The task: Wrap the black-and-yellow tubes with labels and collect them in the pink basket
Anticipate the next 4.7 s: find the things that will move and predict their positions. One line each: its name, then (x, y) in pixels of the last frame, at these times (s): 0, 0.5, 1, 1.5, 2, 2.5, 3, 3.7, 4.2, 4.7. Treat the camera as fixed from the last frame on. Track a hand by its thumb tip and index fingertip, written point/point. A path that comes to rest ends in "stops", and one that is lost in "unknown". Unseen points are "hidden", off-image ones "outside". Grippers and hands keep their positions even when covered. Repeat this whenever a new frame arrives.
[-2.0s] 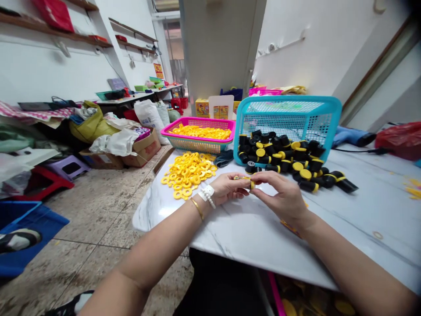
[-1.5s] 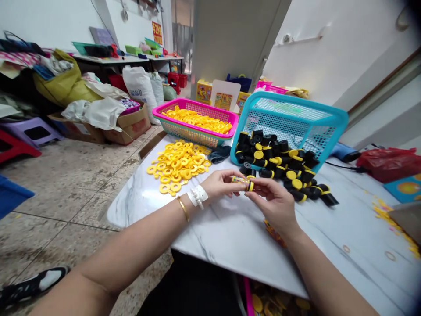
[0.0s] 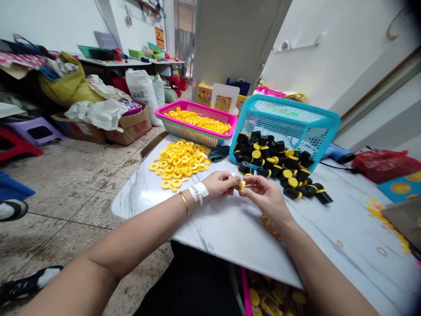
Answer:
black-and-yellow tube: (240, 184) (240, 190) (240, 190) (240, 193) (241, 194) (238, 195) (239, 195) hidden hidden hidden
yellow printed label sleeve: (239, 183) (239, 190) (239, 189) (239, 191) (240, 193) (238, 193) (238, 194) hidden hidden hidden
left hand: (245, 177)/(236, 187) (243, 175)/(240, 192) (246, 177)/(241, 192) (246, 181)/(238, 191) (245, 180)/(240, 190) (247, 182)/(236, 195) (247, 184)/(240, 193) (256, 211)/(253, 206) (258, 217)/(258, 207) outside/(298, 313)
right hand: (241, 190)/(242, 184) (243, 195)/(243, 183) (244, 193)/(244, 187) (242, 198)/(242, 196) (243, 197)/(242, 190) (240, 201)/(237, 199) (244, 199)/(245, 199) (302, 303)/(295, 286) (283, 262)/(285, 253) (314, 284)/(309, 278)

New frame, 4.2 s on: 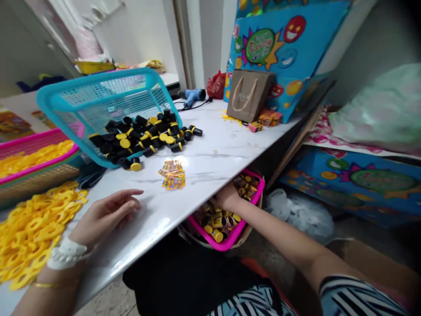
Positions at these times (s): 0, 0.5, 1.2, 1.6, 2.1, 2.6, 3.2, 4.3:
black-and-yellow tube: (135, 164) (135, 164) (135, 164) (135, 164) (135, 164) (135, 185) (134, 192) (105, 210)
yellow printed label sleeve: hidden hidden hidden hidden hidden hidden (169, 173) (127, 184)
left hand: (140, 204)/(144, 193) (223, 236)/(222, 217) (216, 233)/(214, 214) (119, 180)/(122, 179) (129, 187)/(128, 179) (139, 190)/(132, 177) (128, 201)/(136, 186) (125, 186)/(128, 194)
right hand: (209, 197)/(210, 190) (228, 188)/(227, 187) (213, 191)/(211, 195) (167, 155)/(163, 146) (146, 169)/(142, 164) (139, 182)/(149, 180) (169, 172)/(171, 168) (123, 187)/(132, 181)

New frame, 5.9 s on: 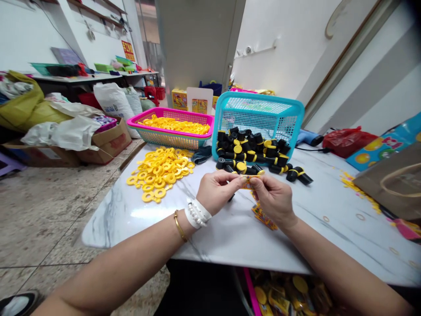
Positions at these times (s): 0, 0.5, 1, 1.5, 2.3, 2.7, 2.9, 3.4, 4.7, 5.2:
black-and-yellow tube: (231, 197) (226, 192) (247, 168) (242, 168) (243, 172) (234, 174) (230, 174) (231, 176) (231, 184) (231, 189)
yellow printed label sleeve: (248, 182) (221, 165) (228, 171) (229, 171) (232, 173) (225, 172) (225, 173) (230, 175) (232, 183) (233, 187)
left hand: (246, 179)/(245, 182) (226, 163)/(220, 168) (223, 170)/(225, 170) (226, 167)/(226, 169) (229, 166)/(228, 171) (238, 175)/(232, 177) (236, 173)/(233, 175) (237, 179)/(237, 172) (234, 166)/(235, 187) (235, 169)/(235, 187)
right hand: (252, 180)/(254, 192) (227, 191)/(224, 182) (244, 177)/(245, 166) (241, 172)/(245, 164) (239, 177)/(246, 169) (235, 181)/(233, 167) (235, 181)/(233, 168) (234, 183)/(237, 174) (238, 188)/(238, 182) (238, 189)/(238, 184)

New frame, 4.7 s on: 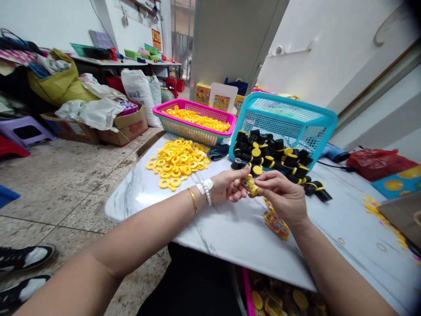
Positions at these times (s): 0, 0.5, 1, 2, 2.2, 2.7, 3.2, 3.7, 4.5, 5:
black-and-yellow tube: (251, 185) (250, 190) (267, 238) hidden hidden hidden hidden hidden hidden hidden
yellow printed label sleeve: (250, 184) (249, 188) (266, 235) hidden hidden hidden hidden hidden hidden hidden
yellow printed label sleeve: hidden hidden hidden (273, 201) (274, 201) (251, 179) (245, 201) (241, 197) (253, 176) (256, 172)
left hand: (255, 168)/(250, 189) (255, 171)/(251, 189) (276, 217)/(263, 223) (254, 190)/(247, 193) (256, 191)/(249, 194) (250, 178)/(243, 184) (249, 200)/(244, 199) (242, 189)/(242, 192) (254, 172)/(250, 173) (252, 165)/(246, 174)
right hand: (256, 190)/(257, 185) (256, 192)/(256, 186) (273, 253)/(272, 246) (282, 199)/(280, 195) (280, 196)/(278, 195) (247, 172)/(248, 165) (245, 198)/(253, 205) (247, 193)/(245, 192) (252, 178)/(249, 180) (260, 173)/(256, 173)

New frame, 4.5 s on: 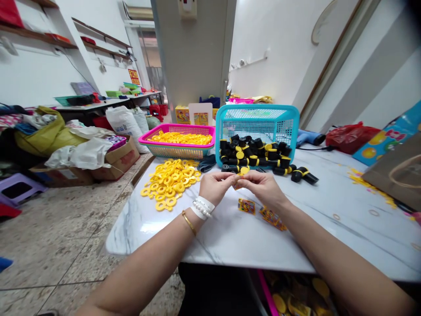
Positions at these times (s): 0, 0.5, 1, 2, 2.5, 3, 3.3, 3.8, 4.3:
black-and-yellow tube: (236, 177) (236, 177) (236, 177) (243, 168) (237, 173) (239, 175) (243, 171) (231, 180) (233, 177)
yellow printed label sleeve: (238, 178) (239, 173) (231, 172) (228, 171) (226, 173) (229, 174) (236, 171) (227, 179) (231, 176)
left hand: (237, 174)/(236, 176) (234, 168)/(233, 177) (229, 169)/(227, 172) (224, 171)/(225, 171) (223, 171)/(224, 172) (224, 169)/(225, 172) (227, 168)/(225, 170) (240, 179)/(237, 183) (237, 179)/(234, 177)
right hand: (238, 180)/(237, 183) (243, 174)/(241, 175) (240, 174)/(238, 181) (249, 168)/(246, 161) (241, 178)/(241, 167) (241, 178)/(242, 171) (244, 176)/(249, 167) (235, 189)/(233, 179) (237, 185)/(239, 177)

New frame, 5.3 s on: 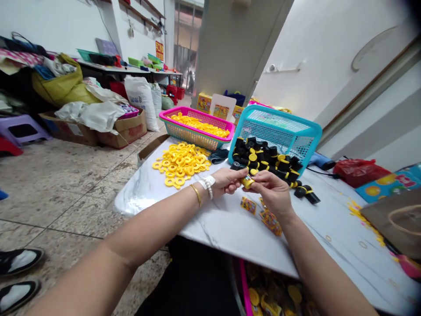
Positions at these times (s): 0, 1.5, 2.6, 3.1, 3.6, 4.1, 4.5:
yellow printed label sleeve: (248, 205) (251, 206) (254, 174) (253, 174) (248, 171) (242, 168) (241, 168)
left hand: (253, 168)/(246, 182) (250, 200)/(249, 199) (249, 170)/(247, 180) (250, 171)/(248, 174) (249, 169)/(241, 173) (239, 168)/(241, 168) (237, 166)/(239, 166)
right hand: (251, 185)/(254, 180) (258, 197)/(253, 194) (253, 173)/(252, 179) (251, 174)/(250, 182) (253, 171)/(252, 178) (263, 165)/(261, 161) (256, 171)/(257, 164)

